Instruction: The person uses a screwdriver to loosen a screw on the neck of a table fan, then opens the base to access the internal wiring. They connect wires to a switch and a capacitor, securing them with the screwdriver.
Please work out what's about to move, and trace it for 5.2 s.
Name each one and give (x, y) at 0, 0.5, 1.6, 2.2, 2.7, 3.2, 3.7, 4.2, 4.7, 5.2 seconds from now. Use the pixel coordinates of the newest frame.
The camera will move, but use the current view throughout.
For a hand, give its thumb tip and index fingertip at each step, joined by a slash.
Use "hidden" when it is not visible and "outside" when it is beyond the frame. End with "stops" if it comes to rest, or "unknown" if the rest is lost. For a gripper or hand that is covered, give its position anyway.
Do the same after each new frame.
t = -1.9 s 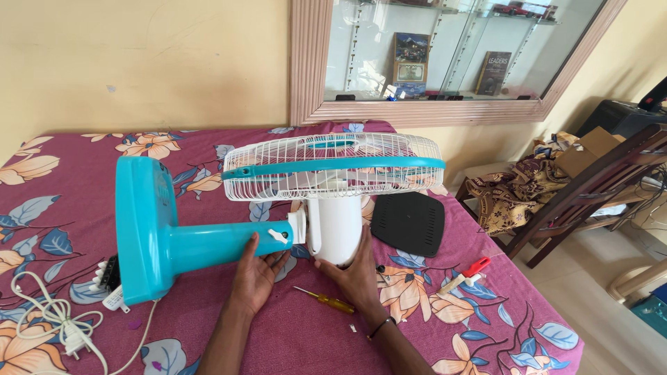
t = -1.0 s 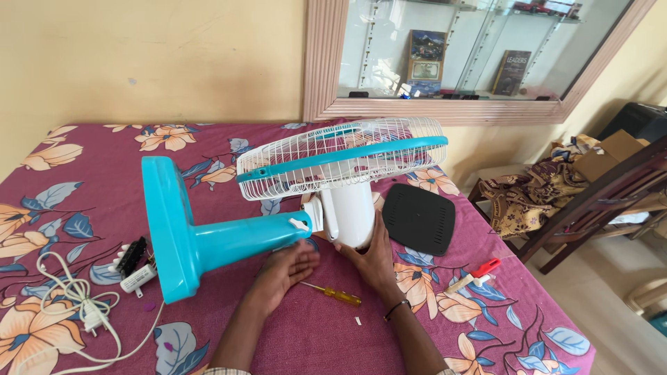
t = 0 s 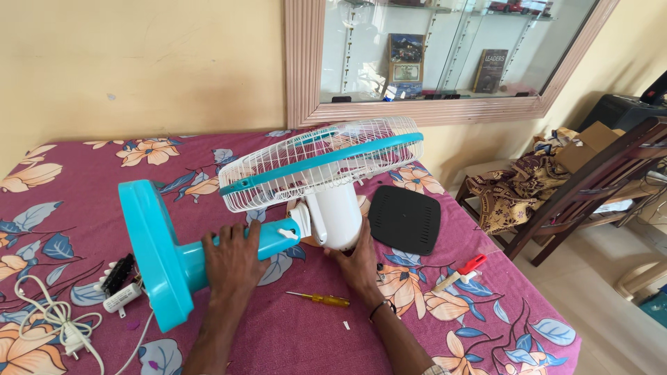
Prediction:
teal and white table fan: (285, 217) (276, 203) (271, 208) (277, 205) (276, 202) (282, 190) (279, 190) (271, 193) stops
left hand: (266, 263)/(252, 221) (267, 251)/(250, 213) (235, 284)/(167, 272) (255, 292)/(238, 278) (258, 284)/(242, 273) (267, 271)/(251, 259) (292, 290)/(276, 258) (295, 288)/(277, 256) (178, 223)/(164, 222) (189, 227)/(195, 236)
right hand: (323, 251)/(367, 216) (323, 229)/(351, 190) (325, 238)/(340, 221) (326, 229)/(343, 208) (328, 228)/(334, 216) (328, 224)/(341, 203) (326, 222)/(336, 192) (320, 253)/(323, 235) (287, 280)/(293, 247) (314, 274)/(308, 246)

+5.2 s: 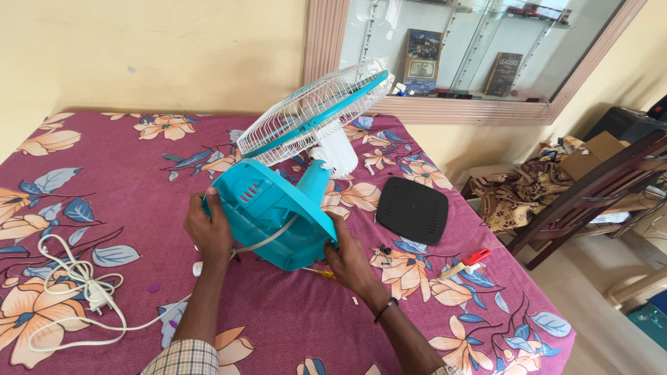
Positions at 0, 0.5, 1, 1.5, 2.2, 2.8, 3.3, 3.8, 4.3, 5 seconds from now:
teal and white table fan: (297, 165) (303, 157) (305, 157) stops
black switch block with white buttons: (182, 229) (182, 229) (242, 238) (254, 249) (291, 223) (319, 202) (318, 206) (312, 209) (294, 195) (289, 190)
white capacitor: (198, 269) (198, 269) (198, 269) (270, 275) (320, 263) (328, 225) (319, 227) (299, 237) (282, 230) (274, 228)
left hand: (213, 189)/(216, 200) (235, 194)/(235, 189) (247, 244)/(233, 234) (259, 267)/(245, 245) (292, 232)/(293, 211) (312, 217)/(316, 204) (260, 199)/(260, 199) (271, 210)/(257, 186) (281, 218)/(261, 186) (285, 214)/(261, 186)
right hand: (328, 243)/(324, 216) (348, 220)/(341, 196) (349, 220)/(351, 209) (349, 229)/(365, 209) (367, 231)/(389, 216) (322, 217)/(326, 206) (331, 218)/(333, 214) (333, 218)/(334, 213) (316, 203)/(316, 198) (314, 197)/(314, 193)

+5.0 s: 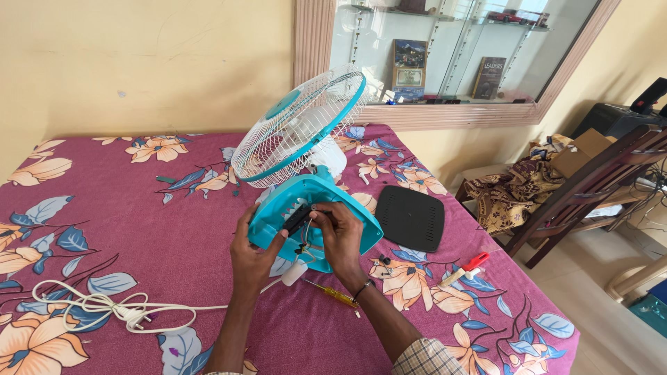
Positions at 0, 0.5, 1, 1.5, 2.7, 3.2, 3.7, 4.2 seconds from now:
left hand: (287, 232)/(260, 205) (278, 228)/(257, 206) (286, 233)/(258, 206) (288, 234)/(259, 206) (288, 236)/(259, 205) (289, 236)/(259, 204) (285, 233)/(256, 201) (286, 232)/(275, 220)

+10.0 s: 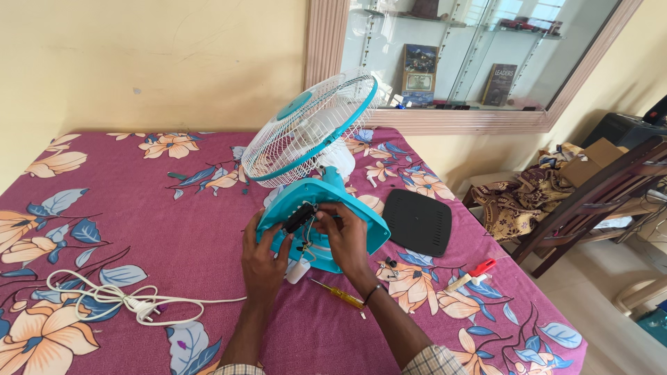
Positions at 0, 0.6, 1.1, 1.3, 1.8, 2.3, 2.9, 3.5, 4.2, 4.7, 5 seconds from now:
black switch block with white buttons: (298, 218) (297, 216) (295, 215) (296, 217) (301, 226) (313, 255) hidden hidden (287, 291) (282, 233) (301, 218)
white capacitor: (298, 271) (297, 270) (297, 269) (297, 269) (304, 275) (310, 279) hidden hidden hidden (299, 275) (306, 268)
left hand: (292, 236)/(280, 224) (291, 235)/(281, 224) (290, 235)/(277, 224) (290, 235)/(278, 224) (295, 239)/(276, 221) (291, 236)/(281, 221) (326, 248)/(326, 241) (340, 272)/(345, 255) (303, 306)/(282, 274) (296, 253)/(273, 217) (309, 244)/(303, 226)
right hand: (320, 214)/(318, 208) (317, 207)/(317, 204) (313, 209)/(316, 212) (315, 211)/(317, 208) (368, 251)/(366, 249) (381, 266)/(379, 262) (395, 268)/(394, 263) (370, 270)/(369, 268) (371, 265)/(368, 260) (364, 244)/(363, 234) (336, 226)/(333, 215)

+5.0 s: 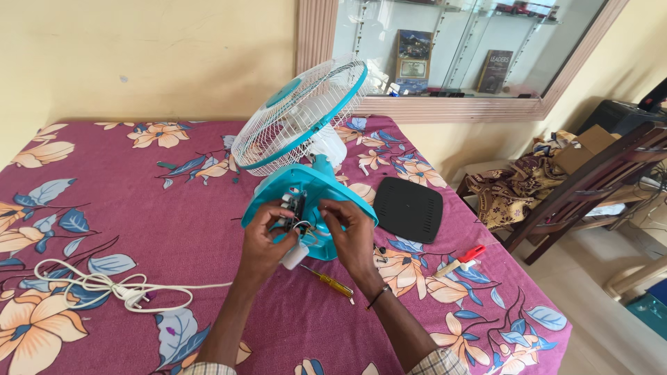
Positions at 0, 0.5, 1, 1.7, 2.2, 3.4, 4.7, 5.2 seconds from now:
black switch block with white buttons: (291, 206) (306, 215) (295, 209) (290, 216) (289, 217) (288, 214) (292, 199) (297, 199)
white capacitor: (295, 255) (300, 268) (292, 258) (290, 261) (293, 261) (295, 265) (293, 253) (294, 255)
left hand: (298, 232)/(292, 214) (291, 228)/(292, 218) (285, 225)/(270, 206) (263, 220)/(254, 206) (293, 226)/(290, 208) (263, 219)/(246, 209) (290, 209)/(276, 185) (302, 205)/(285, 186)
right hand: (325, 214)/(322, 203) (323, 220)/(319, 212) (310, 210)/(310, 202) (305, 214)/(304, 206) (304, 220)/(300, 210) (304, 212)/(304, 208) (307, 198)/(308, 193) (321, 203)/(319, 195)

